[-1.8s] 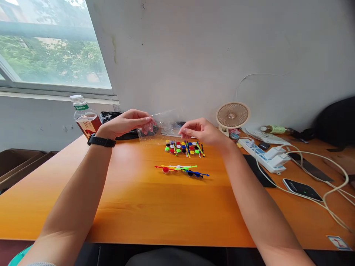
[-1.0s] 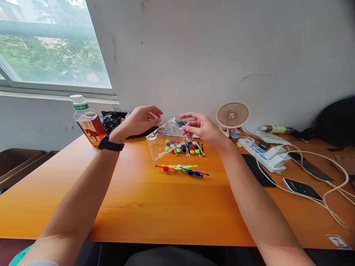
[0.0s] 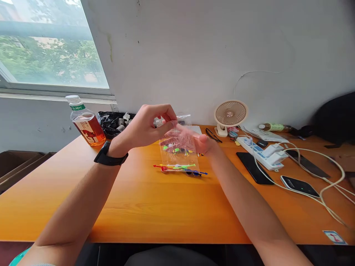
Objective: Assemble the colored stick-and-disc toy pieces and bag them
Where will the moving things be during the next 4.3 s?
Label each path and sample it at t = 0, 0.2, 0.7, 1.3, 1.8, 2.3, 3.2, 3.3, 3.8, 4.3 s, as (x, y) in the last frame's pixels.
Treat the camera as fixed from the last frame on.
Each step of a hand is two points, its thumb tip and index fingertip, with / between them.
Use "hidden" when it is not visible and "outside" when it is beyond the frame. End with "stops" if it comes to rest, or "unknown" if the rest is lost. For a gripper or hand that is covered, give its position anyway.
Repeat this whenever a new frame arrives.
clear plastic bag: (179, 146) (180, 143) (180, 143) (183, 142) (183, 144) (182, 142) (160, 161) (161, 161) (160, 136) (164, 131)
left hand: (176, 123)/(175, 126) (176, 119)/(174, 122) (179, 152)/(184, 147) (178, 141)/(182, 140) (175, 135)/(183, 125) (174, 134)/(185, 122) (162, 141)/(164, 143) (163, 142)/(164, 144) (162, 128)/(170, 104) (167, 148)/(177, 123)
right hand: (202, 138)/(164, 124) (194, 144)/(158, 127) (186, 161)/(162, 128) (186, 161)/(165, 128) (186, 160)/(166, 130) (186, 159)/(166, 129) (179, 152)/(177, 143) (178, 151)/(177, 141) (176, 131)/(177, 128) (177, 132)/(177, 132)

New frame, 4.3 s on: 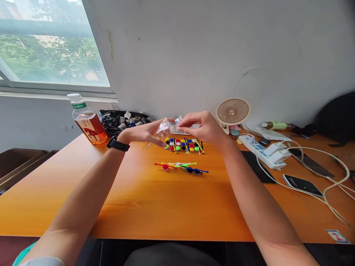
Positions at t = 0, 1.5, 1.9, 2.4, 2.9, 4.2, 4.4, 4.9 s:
clear plastic bag: (165, 129) (155, 135) (154, 136) (160, 138) (165, 144) (166, 136) (168, 136) (169, 136)
green and white stick-and-disc pieces: (182, 165) (182, 160) (190, 141) (190, 134) (181, 139) (178, 135) (176, 135) (173, 136)
left hand: (168, 146)/(178, 122) (158, 149)/(166, 127) (159, 149)/(166, 128) (166, 151)/(175, 129) (171, 157)/(182, 141) (167, 149)/(179, 135) (168, 150)/(180, 136) (172, 151)/(182, 136)
right hand: (178, 130)/(178, 130) (188, 165)/(192, 162) (196, 145)/(199, 146) (196, 133)/(201, 135) (188, 138)/(192, 141) (185, 129)/(184, 131) (184, 130)/(183, 131) (181, 133)/(183, 132)

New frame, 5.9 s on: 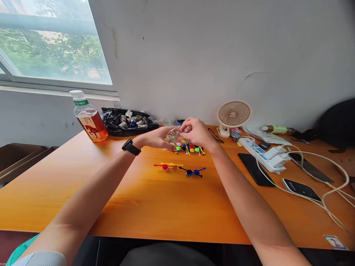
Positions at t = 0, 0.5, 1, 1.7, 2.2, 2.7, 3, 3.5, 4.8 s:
clear plastic bag: (174, 137) (173, 138) (174, 134) (180, 144) (163, 151) (164, 150) (175, 174) (174, 171) (176, 167)
green and white stick-and-disc pieces: (174, 138) (172, 140) (173, 139) (181, 154) (159, 162) (161, 159) (172, 186) (172, 183) (177, 178)
yellow stick-and-disc piece: (171, 165) (171, 165) (171, 165) (171, 165) (171, 165) (171, 165) hidden hidden (180, 155)
left hand: (175, 150)/(184, 136) (175, 151)/(183, 140) (176, 147)/(184, 130) (180, 125)/(183, 125) (165, 141)/(162, 141) (159, 139)/(156, 140) (171, 155)/(170, 156) (183, 157)/(178, 159) (173, 147)/(176, 152)
right hand: (180, 135)/(181, 134) (182, 137)/(181, 141) (182, 138)/(184, 138) (192, 127)/(185, 132) (181, 141)/(179, 144) (175, 159)/(173, 157) (171, 167)/(173, 166) (177, 149)/(175, 148) (194, 156)/(195, 161)

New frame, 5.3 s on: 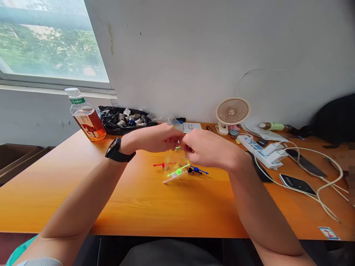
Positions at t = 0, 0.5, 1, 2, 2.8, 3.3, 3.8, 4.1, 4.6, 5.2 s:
green and white stick-and-disc pieces: (177, 174) (181, 175) (181, 177) (183, 173) (184, 173) (184, 174) (183, 172) stops
yellow stick-and-disc piece: (179, 161) (180, 167) (176, 176) (175, 170) (176, 171) (176, 171) (175, 170) stops
red stick-and-disc piece: (164, 165) (164, 165) (164, 165) (164, 165) (164, 165) (164, 165) (171, 139) (176, 118) (193, 140) (182, 162)
left hand: (173, 145)/(174, 149) (174, 145)/(174, 150) (176, 144)/(178, 152) (176, 155)/(172, 154) (172, 159)/(172, 159) (172, 157)/(170, 158) unknown
right hand: (194, 152)/(190, 156) (191, 152)/(189, 160) (186, 163)/(194, 168) (194, 164)/(189, 168) (179, 149)/(178, 150) unknown

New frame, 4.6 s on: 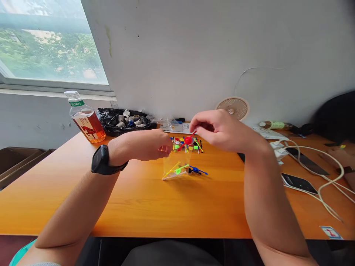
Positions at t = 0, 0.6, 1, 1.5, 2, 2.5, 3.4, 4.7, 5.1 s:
clear plastic bag: (175, 165) (175, 165) (175, 166) (172, 163) (169, 161) (167, 163) stops
green and white stick-and-disc pieces: (180, 171) (180, 172) (180, 172) (177, 168) (173, 167) stops
yellow stick-and-disc piece: (171, 170) (171, 171) (172, 170) (169, 170) (165, 169) stops
red stick-and-disc piece: (189, 140) (180, 163) (182, 165) (172, 164) (170, 164) (169, 166) (168, 170) (168, 168) (167, 167)
left hand: (164, 152)/(166, 157) (164, 153)/(164, 158) (165, 152)/(167, 157) (159, 147)/(160, 150) (160, 147)/(160, 151) (161, 151)/(163, 154) (159, 150)/(161, 154) (160, 149)/(159, 152) (159, 149)/(158, 152)
right hand: (199, 131)/(195, 136) (188, 156)/(180, 158) (187, 159)/(194, 162) (187, 150)/(187, 157) (186, 154)/(186, 160) (179, 162)/(171, 163) (178, 171)/(172, 167) (190, 147)/(191, 146) (185, 177)/(188, 165)

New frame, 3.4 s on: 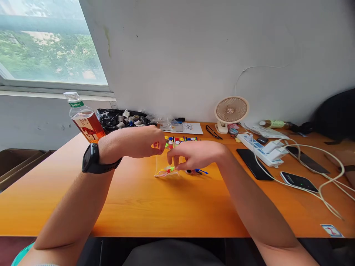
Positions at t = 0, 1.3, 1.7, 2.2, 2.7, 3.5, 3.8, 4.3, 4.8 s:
yellow stick-and-disc piece: (163, 171) (164, 169) (163, 169) (161, 169) (162, 169) (158, 171) stops
red stick-and-disc piece: (168, 170) (167, 168) (167, 167) (166, 168) (166, 168) (163, 169) (163, 169) (162, 170) (161, 171)
blue and black stick-and-disc pieces: (193, 171) (193, 171) (193, 169) (194, 149) (169, 142) (168, 157) (162, 157) (163, 161) (163, 165)
right hand: (178, 170)/(172, 166) (190, 147)/(191, 145) (185, 177)/(188, 165) (191, 143)/(192, 142) (169, 138)/(173, 137) (169, 153)/(168, 156) (167, 152)/(163, 156) (169, 152)/(163, 156) (165, 160)/(168, 162)

